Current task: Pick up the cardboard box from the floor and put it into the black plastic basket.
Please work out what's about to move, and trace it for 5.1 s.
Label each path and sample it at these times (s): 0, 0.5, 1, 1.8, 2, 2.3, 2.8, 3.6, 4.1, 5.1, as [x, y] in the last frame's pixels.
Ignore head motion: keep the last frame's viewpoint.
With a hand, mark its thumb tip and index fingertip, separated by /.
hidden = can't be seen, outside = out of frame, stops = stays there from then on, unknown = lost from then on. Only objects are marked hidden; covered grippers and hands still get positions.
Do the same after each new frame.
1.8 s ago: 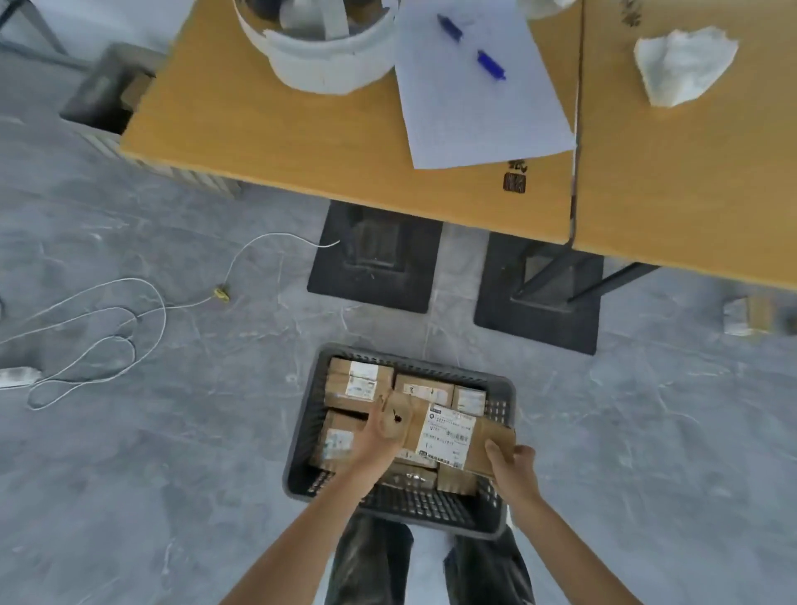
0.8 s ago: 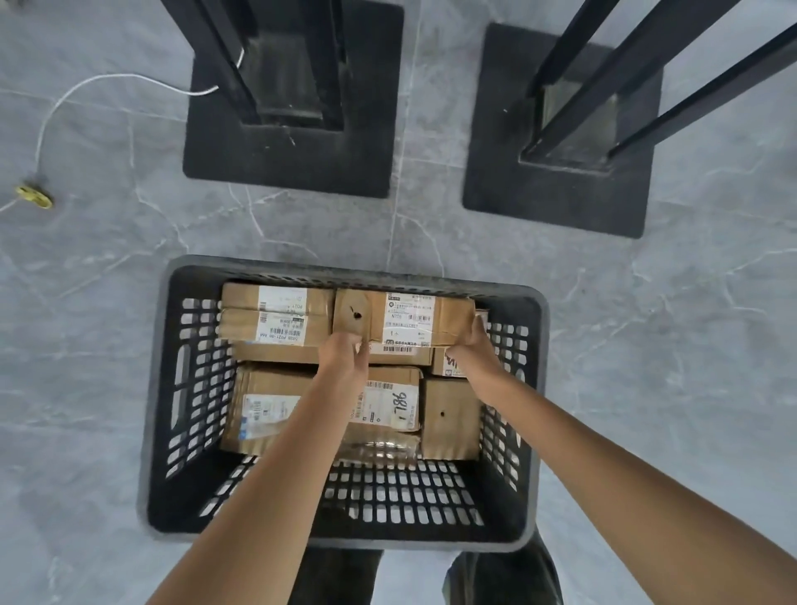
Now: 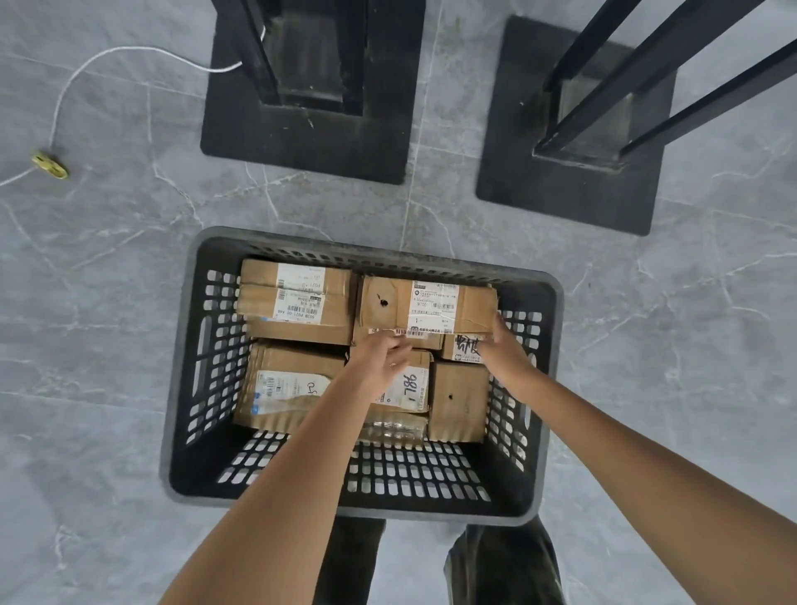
long cardboard box with a hole: [427, 308] [448, 322] stops
left hand: [399, 344]/[403, 334] [341, 325]/[366, 302] unknown
right hand: [481, 345]/[491, 306] [556, 294]/[530, 269] unknown

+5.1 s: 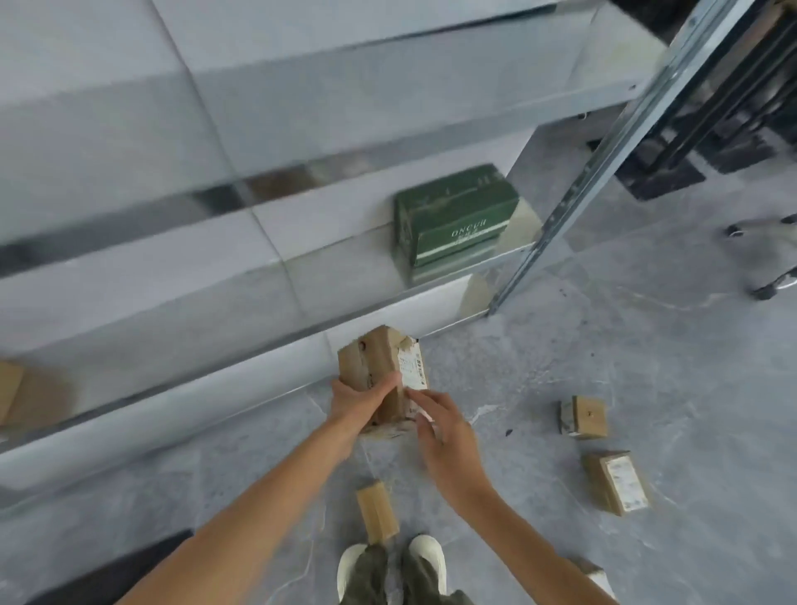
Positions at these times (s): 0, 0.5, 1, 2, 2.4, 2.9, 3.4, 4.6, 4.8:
cardboard box with a torn white label: [384, 374] hidden hidden hidden hidden hidden hidden hidden outside

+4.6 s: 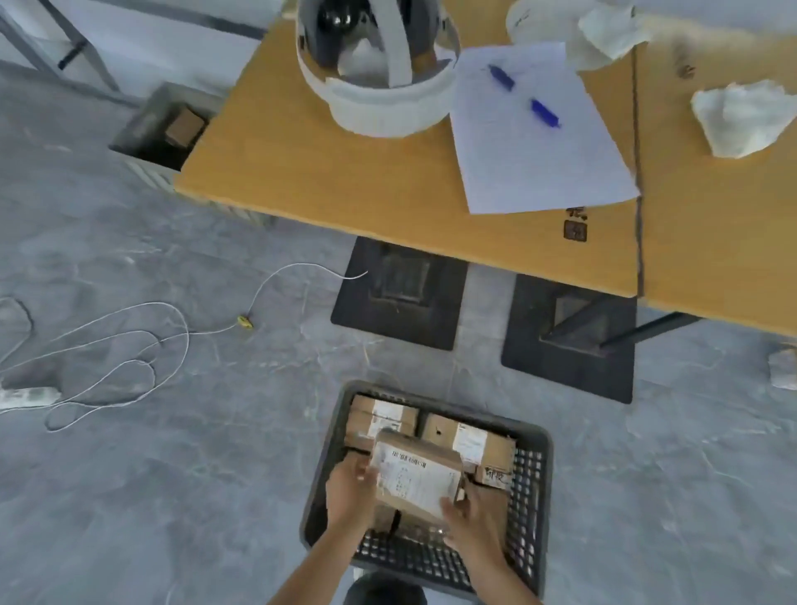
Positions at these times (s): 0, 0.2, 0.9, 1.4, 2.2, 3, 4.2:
cardboard box with a torn white label: [416, 475] [384, 479] [367, 457] [368, 454] hidden hidden hidden
left hand: [369, 466]/[373, 463] [363, 479]/[357, 471] [354, 468]/[341, 468] [360, 476]/[365, 480] unknown
right hand: [436, 495]/[451, 477] [401, 492]/[417, 476] [386, 473]/[396, 459] [423, 493]/[419, 492] unknown

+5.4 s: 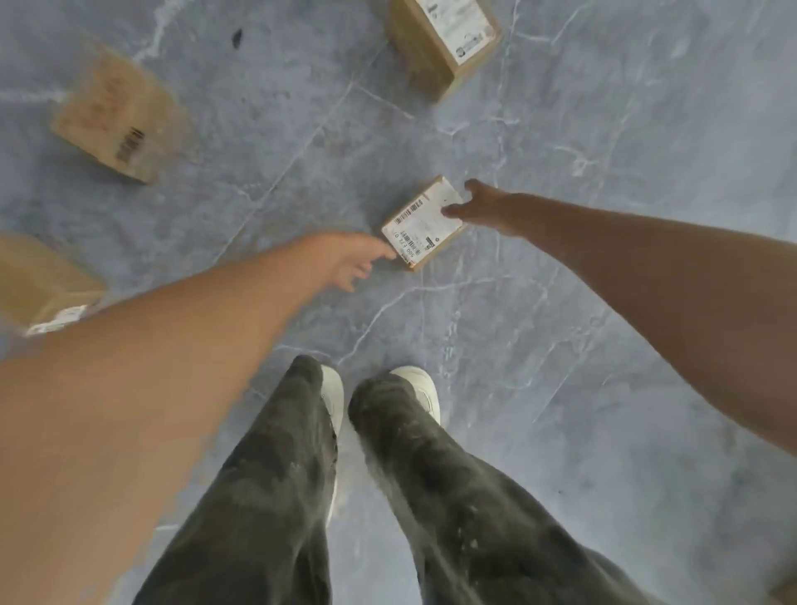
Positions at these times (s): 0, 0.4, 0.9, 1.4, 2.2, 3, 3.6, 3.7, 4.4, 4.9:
cardboard box with a large white barcode label: [423, 222] [406, 227] hidden hidden hidden hidden hidden hidden hidden hidden
left hand: [394, 257]/[382, 256] [382, 252]/[361, 225] unknown
right hand: [442, 215]/[461, 196] [446, 226]/[455, 231] unknown

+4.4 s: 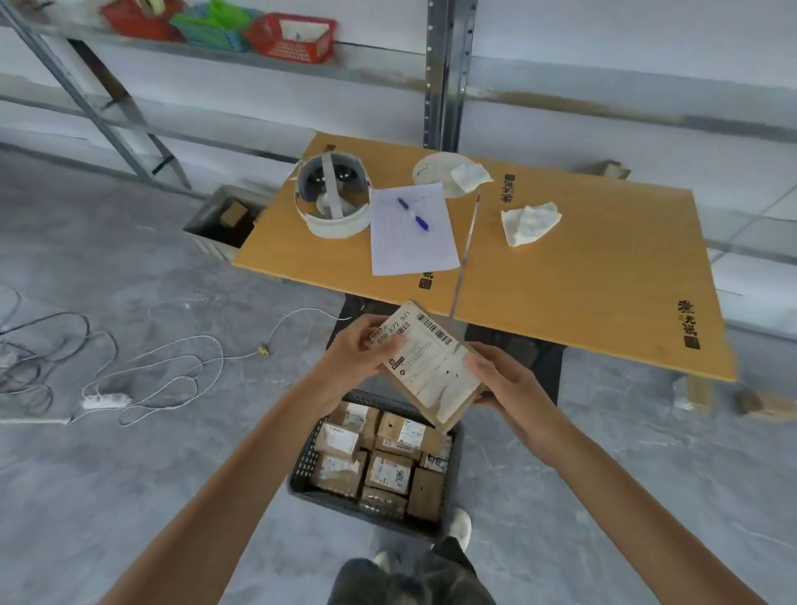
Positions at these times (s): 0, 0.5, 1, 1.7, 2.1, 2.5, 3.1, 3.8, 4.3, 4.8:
cardboard box with a large white barcode label: [427, 364] [362, 448] [336, 462] [334, 467] [334, 473] [327, 470] [330, 469] hidden hidden hidden
left hand: [405, 338]/[400, 324] [347, 440]/[341, 435] [317, 465]/[316, 456] [323, 458]/[316, 466] [320, 468]/[316, 461] [324, 485]/[326, 462] [331, 488]/[332, 472] [365, 307]/[375, 299] [738, 320]/[756, 246] outside
right hand: [464, 356]/[457, 344] [387, 435]/[394, 436] [347, 464]/[361, 457] [349, 471]/[356, 469] [351, 474]/[357, 470] [351, 495]/[348, 474] [352, 485]/[356, 471] [408, 324]/[401, 319] outside outside

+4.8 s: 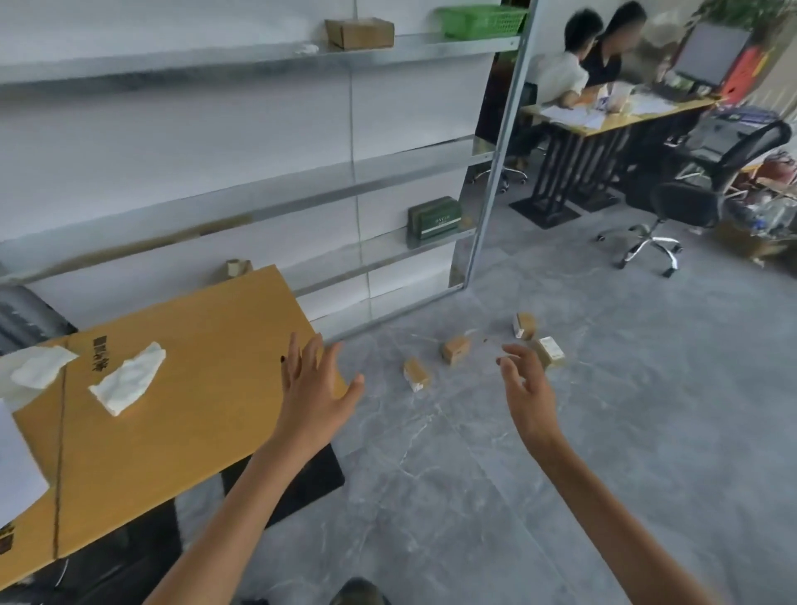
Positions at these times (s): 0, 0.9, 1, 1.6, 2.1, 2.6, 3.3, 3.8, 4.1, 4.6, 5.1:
small cardboard box with a blue-marked label: [416, 373] [416, 373] [416, 373] [416, 373] [416, 371] [426, 320] [376, 102] [364, 115] [363, 161] [296, 260] [75, 512]
left hand: [360, 372]/[342, 337] [393, 287]/[389, 288] [398, 291]/[394, 292] [418, 358]/[416, 358] [419, 378]/[419, 377] [422, 307]/[413, 306] [381, 92]/[369, 72] [379, 115]/[351, 94] [380, 154]/[355, 154] [289, 244]/[254, 249] outside
right hand: [504, 359]/[499, 347] [453, 289]/[449, 293] [449, 296]/[446, 299] [427, 360]/[428, 361] [415, 383]/[428, 370] [437, 307]/[434, 319] [392, 106]/[385, 109] [397, 111]/[378, 115] [403, 147]/[387, 148] [351, 230]/[325, 246] [146, 486]/[160, 438]

